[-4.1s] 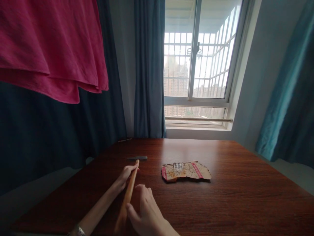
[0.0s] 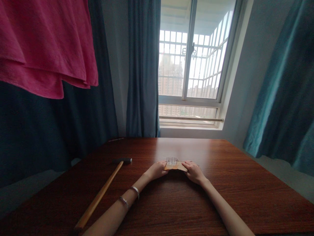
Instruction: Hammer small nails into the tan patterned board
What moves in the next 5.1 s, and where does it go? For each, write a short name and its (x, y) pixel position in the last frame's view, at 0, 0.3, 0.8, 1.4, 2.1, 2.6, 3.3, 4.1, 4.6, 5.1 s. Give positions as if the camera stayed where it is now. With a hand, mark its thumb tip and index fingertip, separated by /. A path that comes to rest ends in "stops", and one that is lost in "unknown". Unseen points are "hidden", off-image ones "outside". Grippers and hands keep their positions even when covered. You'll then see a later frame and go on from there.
tan patterned cardboard with nails: (177, 166) (177, 167) (176, 168) (179, 172) (180, 170) (218, 171) (243, 178) stops
left hand: (168, 171)/(168, 168) (168, 173)/(169, 167) (169, 175)/(169, 164) (167, 177)/(168, 162) (165, 169)/(165, 157) (163, 171)/(161, 162) stops
right hand: (185, 172)/(181, 164) (185, 173)/(181, 165) (182, 167)/(182, 167) (180, 170)/(180, 164) (181, 168)/(178, 162) (218, 166)/(214, 165) (246, 174)/(244, 173) (185, 180)/(186, 171) (212, 174)/(211, 168) unknown

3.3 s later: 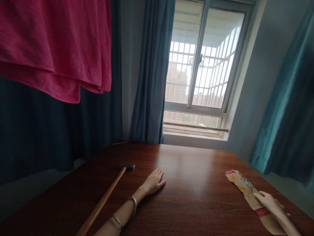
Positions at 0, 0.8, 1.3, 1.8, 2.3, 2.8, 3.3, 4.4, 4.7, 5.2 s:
tan patterned cardboard with nails: (253, 199) (256, 202) (256, 202) (254, 200) (253, 199) (195, 178) (159, 170) (156, 169) stops
left hand: (166, 182)/(165, 172) (165, 181)/(164, 172) (165, 182)/(164, 172) (165, 182)/(164, 172) (165, 182)/(164, 172) (151, 172)/(152, 166) (134, 168)/(134, 160) (122, 165)/(119, 156) (127, 164)/(128, 154) (145, 166)/(146, 160)
right hand: (255, 194)/(253, 192) (189, 194)/(190, 183) (219, 190)/(218, 183) unknown

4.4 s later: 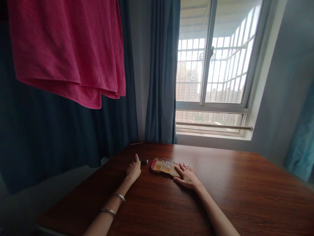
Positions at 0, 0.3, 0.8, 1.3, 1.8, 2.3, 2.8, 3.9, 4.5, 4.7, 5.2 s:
left hand: (139, 164)/(136, 155) (144, 163)/(144, 153) (160, 166)/(161, 160) (161, 168)/(163, 165) (162, 165)/(163, 166) (162, 163)/(163, 166) (149, 167)/(148, 169) (159, 169)/(160, 172) (160, 170)/(159, 174) (159, 170)/(158, 174) (153, 161)/(153, 164)

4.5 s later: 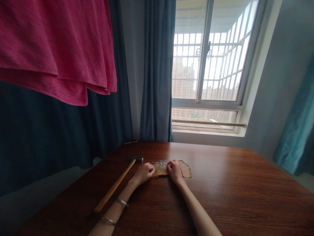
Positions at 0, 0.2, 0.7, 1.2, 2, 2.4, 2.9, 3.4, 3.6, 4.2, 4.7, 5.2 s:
small metal nail: hidden hidden (148, 163) (144, 161) (140, 171) (140, 171) (140, 171) (140, 171) (140, 171) (140, 171) hidden hidden
small metal nail: hidden hidden hidden hidden (160, 164) (157, 161) (143, 170) (141, 171) (141, 171) (141, 171) hidden hidden
small metal nail: hidden hidden hidden hidden hidden hidden hidden hidden hidden (161, 163) (152, 162) (152, 164)
left hand: (155, 170)/(154, 174) (154, 170)/(154, 174) (148, 161)/(148, 164) (144, 158)/(145, 160) (159, 164)/(161, 163) (157, 159)/(158, 159) (141, 171)/(140, 171) (151, 162)/(151, 161) (161, 165)/(162, 163) (161, 163)/(162, 165) (151, 160)/(151, 163) (153, 163)/(152, 165)
right hand: (170, 165)/(167, 166) (170, 165)/(168, 166) (163, 170)/(162, 169) (150, 181)/(152, 181) (169, 167)/(167, 164) (169, 167)/(167, 164) (169, 165)/(167, 166) stops

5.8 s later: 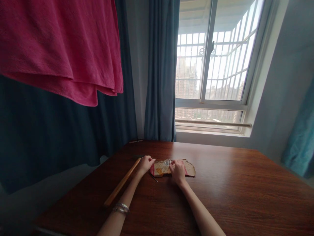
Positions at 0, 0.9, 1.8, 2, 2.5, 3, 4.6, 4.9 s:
small metal nail: (154, 161) (147, 160) (145, 169) (145, 169) hidden hidden hidden hidden
left hand: (155, 159)/(153, 163) (152, 163)/(149, 166) (166, 163)/(166, 163) (166, 162)/(166, 162) (148, 164)/(147, 164) (153, 163)/(150, 163) (165, 164)/(165, 161) (167, 164)/(168, 163)
right hand: (172, 164)/(171, 165) (166, 166)/(165, 169) (172, 164)/(170, 165) (171, 164)/(170, 165) (172, 164)/(170, 165) (172, 163)/(171, 164) (170, 165)/(173, 162) (168, 168)/(171, 166)

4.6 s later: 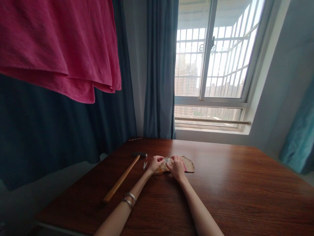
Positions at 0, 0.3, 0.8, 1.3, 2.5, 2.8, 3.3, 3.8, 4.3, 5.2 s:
tan patterned cardboard with nails: (170, 165) (170, 165) (170, 165) (170, 166) (163, 168) (163, 168) (163, 168) (164, 168) (163, 167) (193, 171)
small metal nail: (164, 159) (166, 160) (166, 159) (161, 151) hidden hidden hidden hidden hidden hidden
left hand: (164, 161)/(164, 159) (166, 161)/(167, 160) (166, 160)/(166, 159) (161, 153)/(161, 152) (148, 182)/(147, 171) (144, 169)/(143, 167) (135, 165)/(135, 160) (133, 166)/(132, 162) (143, 166)/(146, 169) (187, 178)/(187, 164)
right hand: (169, 162)/(171, 159) (167, 165)/(170, 163) (166, 165)/(169, 162) (167, 169)/(170, 164) (167, 166)/(169, 158) (168, 167)/(168, 160) (168, 169)/(169, 159) (166, 169)/(171, 157) (158, 176)/(167, 165) (205, 182)/(196, 167)

